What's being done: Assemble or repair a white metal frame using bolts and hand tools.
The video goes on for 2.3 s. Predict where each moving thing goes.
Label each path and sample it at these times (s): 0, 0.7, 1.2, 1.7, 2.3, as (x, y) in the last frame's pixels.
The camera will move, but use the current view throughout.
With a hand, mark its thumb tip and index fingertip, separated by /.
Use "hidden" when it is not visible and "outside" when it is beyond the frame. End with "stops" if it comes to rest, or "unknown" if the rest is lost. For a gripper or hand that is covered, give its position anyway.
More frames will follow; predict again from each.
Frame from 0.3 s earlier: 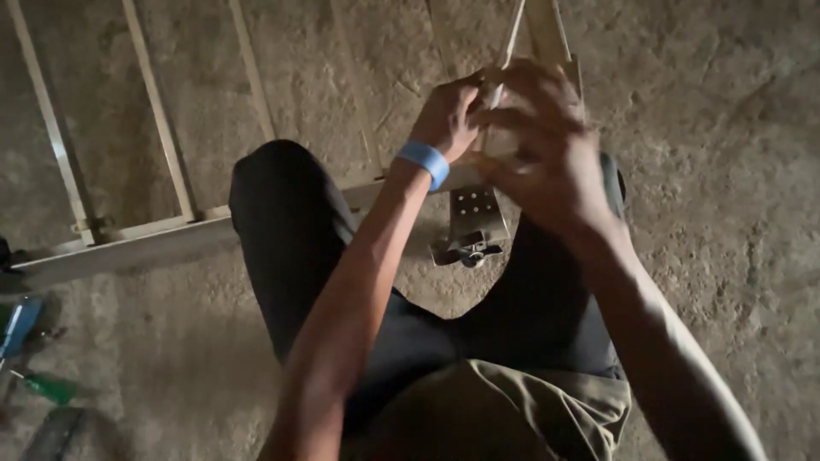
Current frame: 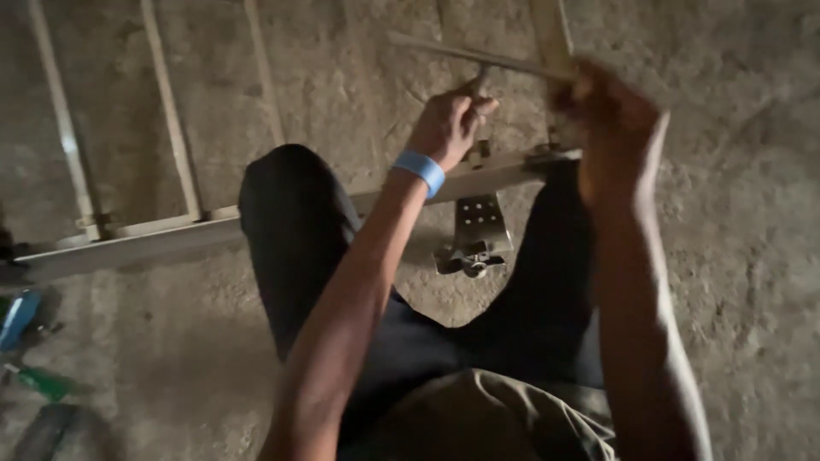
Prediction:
metal T-handle socket wrench: (484, 67) (490, 63) (465, 88) (505, 110) (477, 113)
left hand: (485, 100)/(488, 92) (484, 103)/(488, 103) (482, 114)/(474, 105) (490, 127)/(494, 116) (479, 121)/(476, 120)
right hand: (563, 83)/(568, 54) (534, 43)/(533, 22) (370, 107)/(380, 94) unknown

